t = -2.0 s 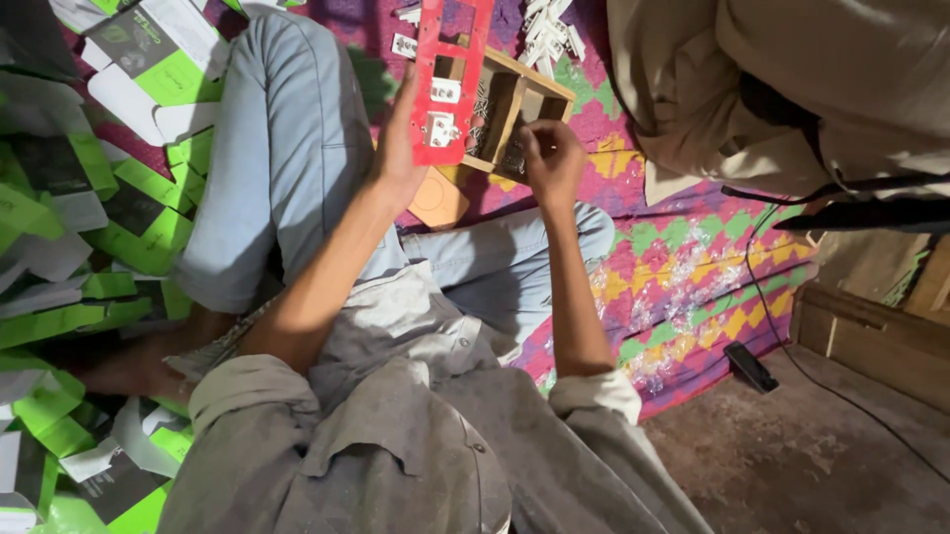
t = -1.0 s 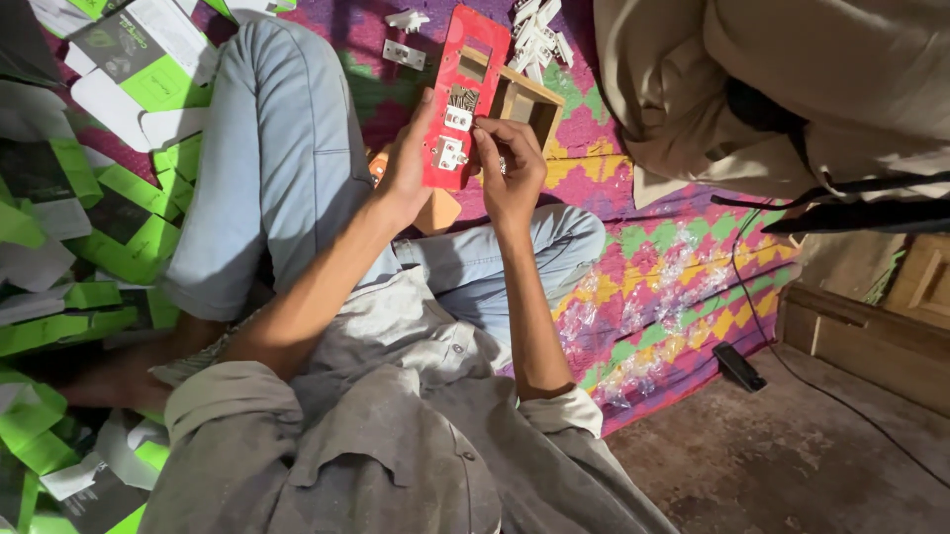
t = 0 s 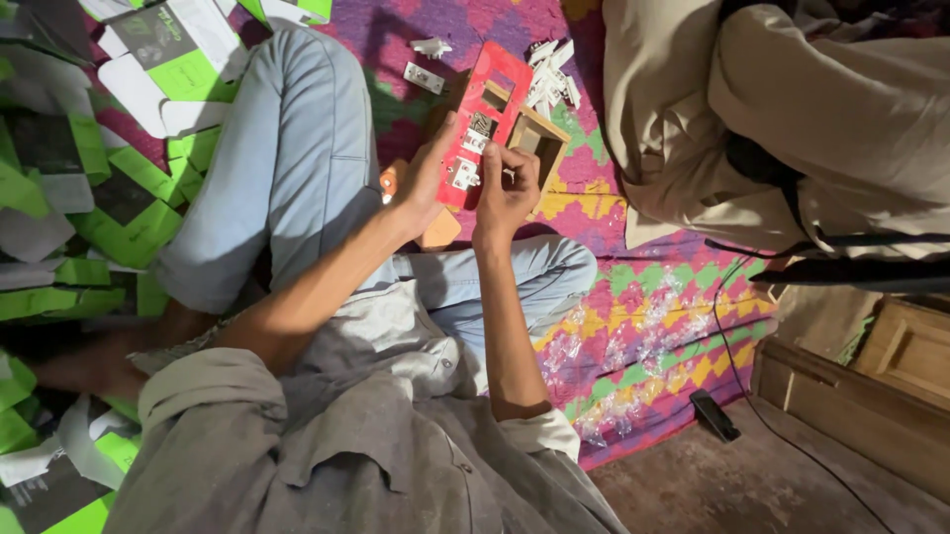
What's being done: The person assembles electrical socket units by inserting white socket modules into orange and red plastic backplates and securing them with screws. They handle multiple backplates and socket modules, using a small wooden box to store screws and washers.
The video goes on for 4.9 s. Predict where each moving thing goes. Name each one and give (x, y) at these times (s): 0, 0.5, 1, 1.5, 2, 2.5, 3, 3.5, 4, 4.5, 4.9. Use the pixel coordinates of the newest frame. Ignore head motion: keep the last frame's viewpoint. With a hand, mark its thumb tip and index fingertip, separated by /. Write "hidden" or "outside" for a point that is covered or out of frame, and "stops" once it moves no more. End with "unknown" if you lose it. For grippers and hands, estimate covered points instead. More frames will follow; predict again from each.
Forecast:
red plastic backplate with white modules: (482, 126) (482, 127) (466, 118) (467, 120) (467, 121) (469, 121) (445, 94) (461, 110) (466, 125) (473, 139) (475, 139)
left hand: (447, 120)/(474, 121) (447, 124)/(464, 118) (425, 111)/(467, 123) (425, 114)/(465, 122) (425, 113)/(467, 123) (427, 115)/(464, 123) (407, 95)/(451, 96) (467, 141)/(454, 114) (467, 136)/(458, 120) (478, 159)/(464, 137) (479, 161)/(463, 139)
right hand: (491, 150)/(493, 156) (491, 163)/(500, 137) (479, 165)/(484, 146) (477, 168)/(485, 150) (476, 169)/(489, 146) (476, 170)/(489, 152) (479, 163)/(482, 145) (486, 156)/(486, 157) (525, 178)/(521, 178) (505, 179)/(512, 165) (491, 175)/(504, 164)

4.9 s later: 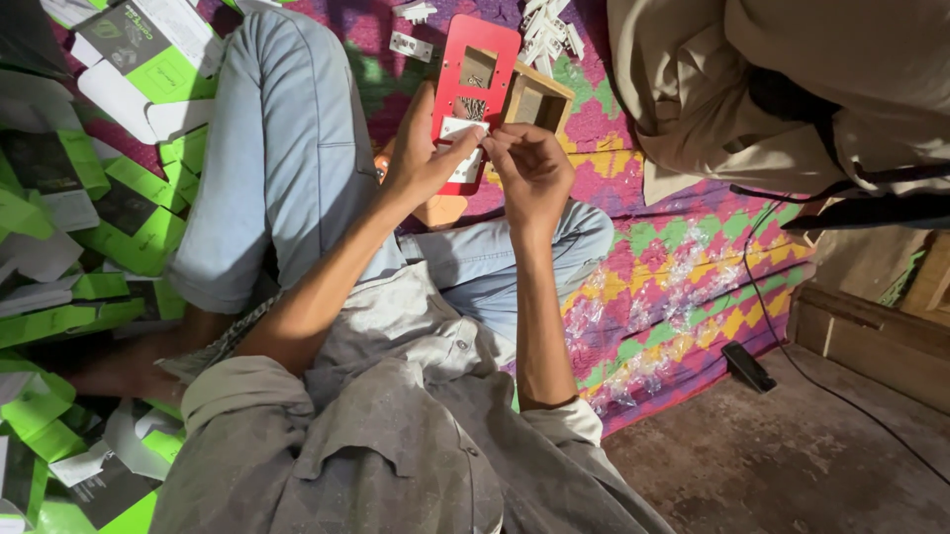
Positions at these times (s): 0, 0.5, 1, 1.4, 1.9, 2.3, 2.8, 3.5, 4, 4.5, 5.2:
red plastic backplate with white modules: (472, 107) (475, 112) (484, 123) (469, 107) (505, 131) (492, 149) (493, 188) (404, 91) (419, 91) (432, 102) (439, 106)
left hand: (479, 130)/(460, 108) (480, 133)/(462, 111) (481, 148)/(474, 111) (475, 130)/(454, 90) (498, 226)/(524, 147) (493, 214)/(518, 155) (500, 243)/(508, 173) (361, 64)/(428, 71) (373, 65)/(442, 74) (394, 70)/(445, 75) (399, 74)/(449, 81)
right hand: (493, 143)/(506, 130) (492, 148)/(500, 134) (489, 149)/(507, 135) (494, 149)/(487, 144) (546, 149)/(538, 140) (540, 156)/(535, 148) (536, 173)/(530, 168) (513, 148)/(505, 127) (511, 152)/(512, 145) (495, 128)/(496, 118) (465, 112)/(464, 98)

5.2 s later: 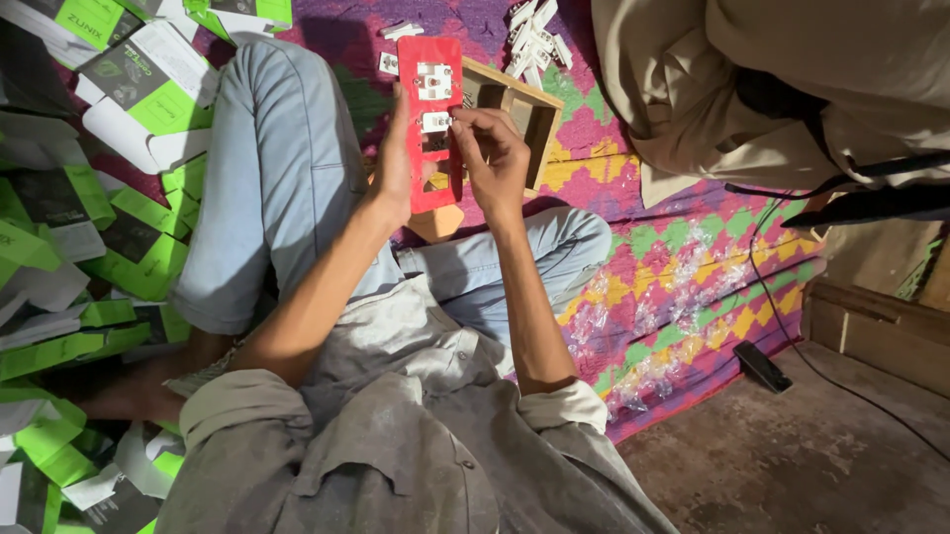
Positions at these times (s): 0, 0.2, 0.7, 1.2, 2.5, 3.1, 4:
red plastic backplate with white modules: (432, 122) (432, 123) (434, 122) (437, 122) (426, 115) (424, 116) (377, 100)
two-compartment wooden box of screws: (494, 123) (494, 123) (494, 123) (494, 123) (494, 123) (494, 123) outside
left hand: (391, 93)/(441, 96) (390, 92)/(448, 97) (390, 90)/(449, 100) (392, 89)/(451, 97) (377, 86)/(439, 91) (379, 85)/(436, 95) (340, 94)/(376, 79)
right hand: (458, 126)/(456, 113) (458, 126)/(458, 113) (458, 123)/(462, 114) (453, 132)/(467, 109) (445, 148)/(455, 121) (447, 146)/(460, 124) (546, 27)/(559, 54)

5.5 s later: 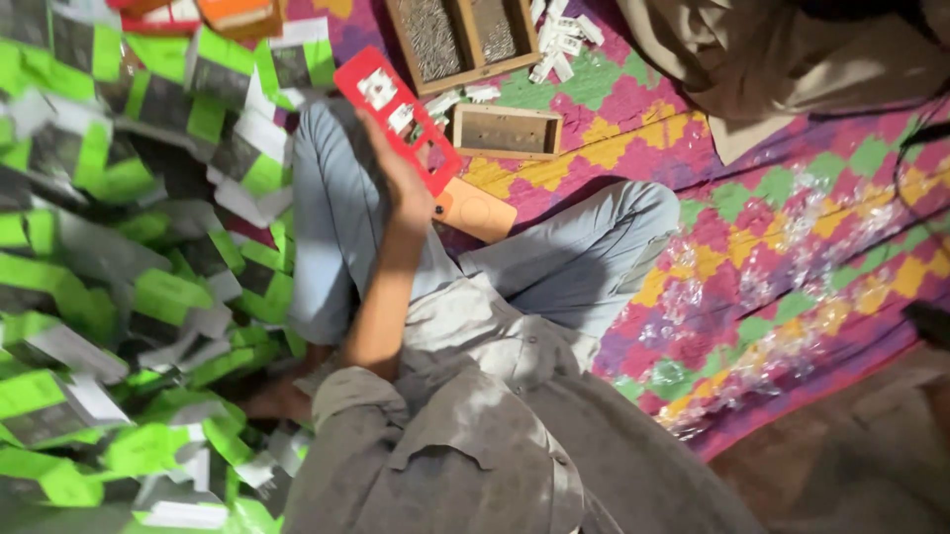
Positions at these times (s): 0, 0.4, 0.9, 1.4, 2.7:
left hand: (356, 115)/(379, 93) (339, 108)/(362, 86) (342, 105)/(365, 81) (343, 106)/(368, 86) (339, 96)/(367, 71)
right hand: (838, 414)/(925, 411) (841, 462)/(949, 465) (828, 438)/outside (785, 450)/(903, 456) outside

